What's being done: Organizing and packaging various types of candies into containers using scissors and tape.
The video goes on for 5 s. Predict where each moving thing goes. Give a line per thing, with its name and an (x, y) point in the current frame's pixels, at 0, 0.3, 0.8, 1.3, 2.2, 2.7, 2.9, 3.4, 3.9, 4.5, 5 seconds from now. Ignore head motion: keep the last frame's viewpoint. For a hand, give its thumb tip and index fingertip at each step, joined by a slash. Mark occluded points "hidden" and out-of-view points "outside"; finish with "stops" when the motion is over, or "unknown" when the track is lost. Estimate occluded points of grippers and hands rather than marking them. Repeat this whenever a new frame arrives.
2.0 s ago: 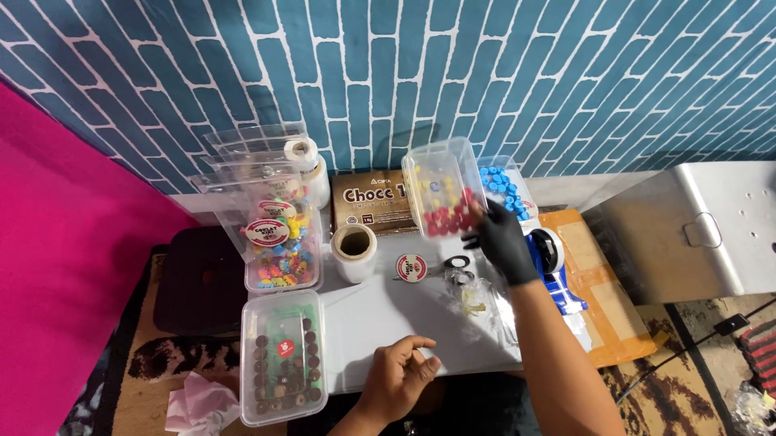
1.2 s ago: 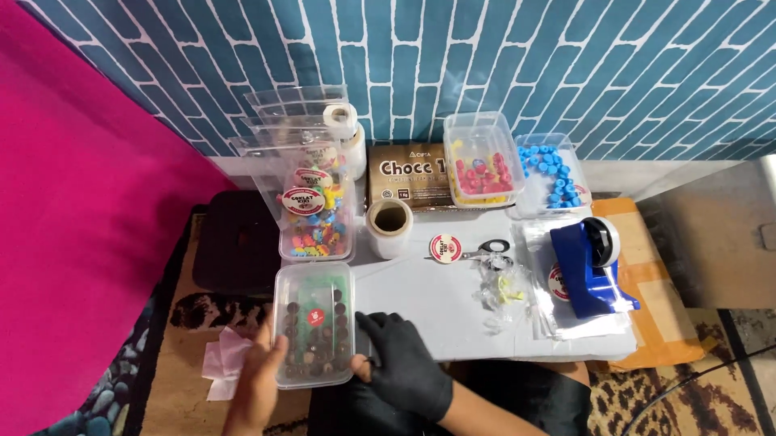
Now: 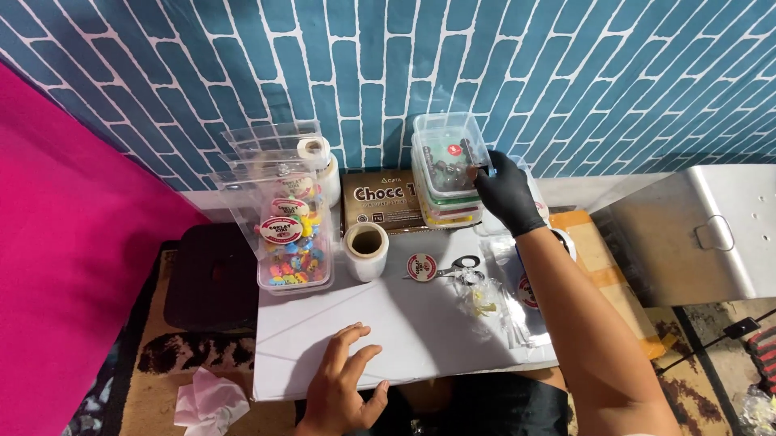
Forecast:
clear container of blue candies: (511, 193) (511, 193) (512, 199) (557, 239) (468, 313) (470, 308) (470, 307) (470, 309) (469, 310) (466, 312) (462, 314)
clear plastic lid: hidden hidden hidden (505, 194) (518, 203) (517, 197) (517, 185) (534, 158) (480, 303) (463, 306) (458, 307)
left hand: (385, 382)/(379, 350) (384, 370)/(379, 350) (466, 297)/(464, 298) (460, 305)/(468, 291) (449, 299)/(460, 280) (448, 292)/(457, 282) (450, 293)/(461, 286) (451, 296)/(458, 284) (440, 268)/(470, 282) (430, 261)/(468, 271) (429, 260)/(466, 270)
right hand: (474, 167)/(478, 156) (529, 145)/(531, 135) (540, 207)/(540, 207) (606, 266)/(600, 277) (508, 200)/(529, 192) (519, 200)/(542, 197) (531, 184)/(538, 187) (551, 169)/(552, 164) (536, 337)/(513, 326) (491, 349)/(483, 320) (484, 345)/(478, 318)

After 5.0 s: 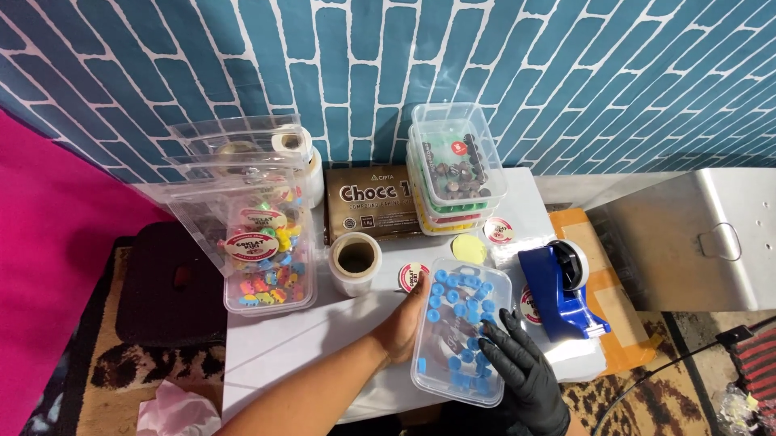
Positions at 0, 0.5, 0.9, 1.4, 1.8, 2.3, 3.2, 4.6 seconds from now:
clear container of blue candies: (461, 332) (475, 354) (472, 361) (469, 369) (465, 342) (498, 320) (506, 165) (467, 136)
clear plastic lid: (461, 332) (475, 354) (472, 361) (469, 369) (465, 342) (499, 320) (506, 163) (469, 132)
black-handled scissors: (458, 279) (458, 279) (458, 279) (458, 279) (458, 279) (458, 279) (458, 279) (463, 306)
left hand: (427, 275)/(467, 283) (457, 317)/(477, 314) (456, 310)/(468, 310) (453, 293)/(424, 317) (433, 269)/(409, 301) (482, 382)/(483, 350) (461, 320)/(447, 326) (446, 286)/(461, 287)
right hand: (486, 370)/(482, 342) (543, 334)/(527, 306) (512, 316)/(505, 335) (513, 304)/(520, 340) (494, 368)/(494, 347) (521, 350)/(511, 337) (544, 190)/(527, 214) (478, 319)/(470, 299)

